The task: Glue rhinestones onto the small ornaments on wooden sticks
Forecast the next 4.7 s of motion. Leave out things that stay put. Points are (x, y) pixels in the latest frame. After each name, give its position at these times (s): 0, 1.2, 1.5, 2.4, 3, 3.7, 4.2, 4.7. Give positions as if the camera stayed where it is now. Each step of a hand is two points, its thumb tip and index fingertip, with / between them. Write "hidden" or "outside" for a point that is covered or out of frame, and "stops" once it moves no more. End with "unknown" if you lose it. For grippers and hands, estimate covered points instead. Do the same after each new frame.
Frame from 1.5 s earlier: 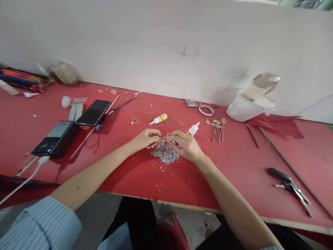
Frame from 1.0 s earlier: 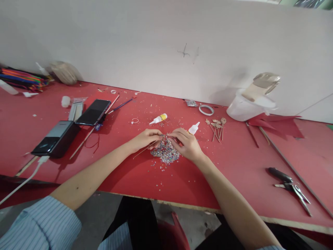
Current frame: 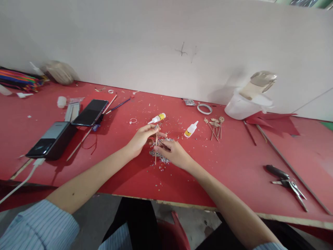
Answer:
wooden stick with small ornament: (156, 145) (170, 140) stops
left hand: (160, 129)/(159, 131) (160, 134)/(159, 136) (159, 135)/(159, 137) (158, 135)/(159, 138) (159, 138)/(158, 139) stops
right hand: (155, 147)/(165, 153) (174, 141)/(179, 144) (173, 141)/(179, 145) stops

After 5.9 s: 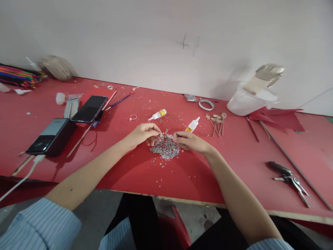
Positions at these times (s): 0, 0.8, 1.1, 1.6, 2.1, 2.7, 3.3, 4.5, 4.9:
wooden stick with small ornament: (170, 138) (170, 138) (169, 137) (169, 138) (170, 138) (169, 137) (173, 134) stops
small thin metal blade tool: (178, 135) (178, 135) (178, 135) (178, 136) (178, 136) (178, 135) (187, 128) stops
right hand: (173, 138)/(179, 143) (172, 139)/(178, 143) (172, 139)/(177, 143) (172, 138)/(178, 143) (172, 139)/(177, 143) (172, 138)/(177, 143) (180, 132)/(182, 137) (183, 128)/(186, 134) (183, 130)/(185, 135)

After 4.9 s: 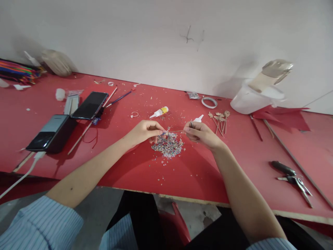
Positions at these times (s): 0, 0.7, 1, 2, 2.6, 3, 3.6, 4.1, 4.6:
wooden stick with small ornament: (176, 131) (176, 133) (177, 132) (175, 134) (174, 135) (173, 136) (171, 139) (169, 142) (168, 142)
small thin metal blade tool: (191, 124) (191, 124) (191, 124) (188, 129) (186, 131) (185, 132) (181, 137) (178, 141) (178, 142)
right hand: (186, 128)/(188, 134) (186, 126)/(189, 132) (186, 126)/(191, 132) (182, 133)/(187, 138) (180, 136)/(184, 142) (178, 138)/(183, 142) (175, 142)/(181, 148) (170, 146)/(176, 151) (170, 147)/(175, 151)

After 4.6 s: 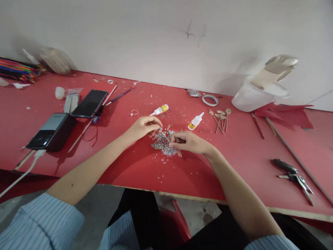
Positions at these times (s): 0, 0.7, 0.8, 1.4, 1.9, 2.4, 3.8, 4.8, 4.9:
wooden stick with small ornament: (168, 140) (168, 139) (168, 139) (168, 140) (167, 142) (167, 144) stops
small thin metal blade tool: (178, 140) (179, 139) (179, 139) (178, 140) (177, 143) (175, 146) (172, 145) (175, 143) (175, 143)
left hand: (159, 127)/(161, 128) (158, 127)/(163, 127) (158, 127)/(162, 127) (159, 127)/(162, 128) (159, 125)/(166, 129) (160, 125)/(167, 130) (163, 127)/(168, 132) (161, 123)/(167, 130) (160, 123)/(165, 130)
right hand: (170, 145)/(175, 149) (170, 144)/(175, 148) (170, 144)/(175, 149) (169, 145)/(174, 150) (168, 149)/(175, 154) (167, 152)/(172, 157) (164, 150)/(167, 157) (165, 148)/(168, 156) (166, 147)/(170, 155)

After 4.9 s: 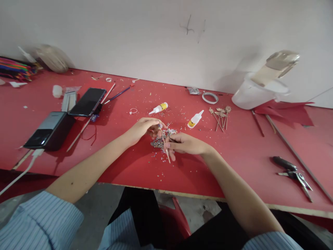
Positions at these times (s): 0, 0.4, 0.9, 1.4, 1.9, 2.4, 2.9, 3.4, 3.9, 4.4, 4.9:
wooden stick with small ornament: (165, 144) (165, 144) (165, 145) (165, 147) (164, 146) (164, 147) (165, 149) (165, 150) (166, 150) (166, 152) (168, 155)
white glue bottle with yellow label: (195, 119) (195, 119) (195, 119) (195, 120) (184, 129) (182, 127) (193, 120) (192, 122) (191, 123) (190, 121) (185, 122)
small thin metal blade tool: (173, 140) (187, 133) (200, 137) (197, 141) stops
left hand: (160, 121)/(164, 128) (159, 122)/(163, 129) (161, 125)/(164, 132) (161, 126)/(165, 134) (160, 126)/(165, 132) (161, 127)/(164, 134) (161, 129)/(167, 135) (162, 129)/(167, 135) (163, 129)/(167, 136) (163, 131)/(168, 137) (166, 134)/(169, 140)
right hand: (165, 145)/(169, 153) (182, 136)/(187, 141) (194, 135)/(198, 139) (188, 126)/(191, 123) (183, 132)/(177, 127) (180, 134)/(175, 123) (186, 120)/(188, 118) (185, 120)/(187, 125) (182, 121)/(197, 130) (192, 112)/(195, 128) (188, 112)/(189, 130)

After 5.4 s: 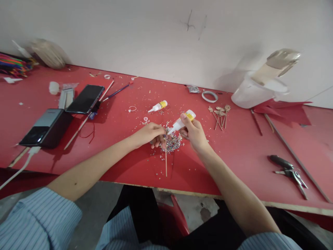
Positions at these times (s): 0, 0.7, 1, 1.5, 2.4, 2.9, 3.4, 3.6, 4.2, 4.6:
right hand: (182, 113)/(186, 129) (180, 115)/(186, 130) (178, 116)/(184, 131) (175, 122)/(180, 133) (172, 126)/(176, 133) (172, 127)/(174, 131) (172, 127)/(173, 131) (174, 125)/(176, 131) (172, 127)/(173, 131) (171, 128)/(173, 131)

